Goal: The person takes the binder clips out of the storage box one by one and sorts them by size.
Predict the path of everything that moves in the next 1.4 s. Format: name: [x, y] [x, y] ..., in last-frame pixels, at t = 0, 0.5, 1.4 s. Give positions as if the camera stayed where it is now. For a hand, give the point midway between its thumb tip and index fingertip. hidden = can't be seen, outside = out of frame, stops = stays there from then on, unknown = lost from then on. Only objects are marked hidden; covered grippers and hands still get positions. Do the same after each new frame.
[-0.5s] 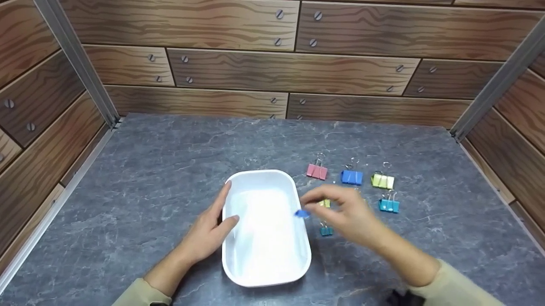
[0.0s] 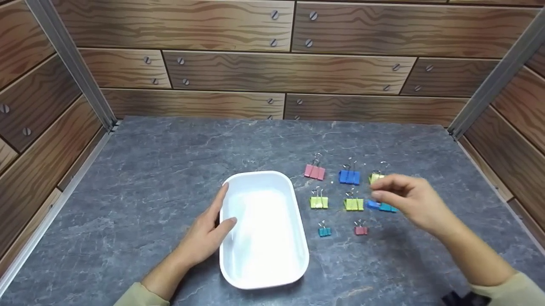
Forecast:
small blue binder clip: [373, 204] [389, 225] [388, 232]
right hand: [376, 196] [391, 215] [389, 222]

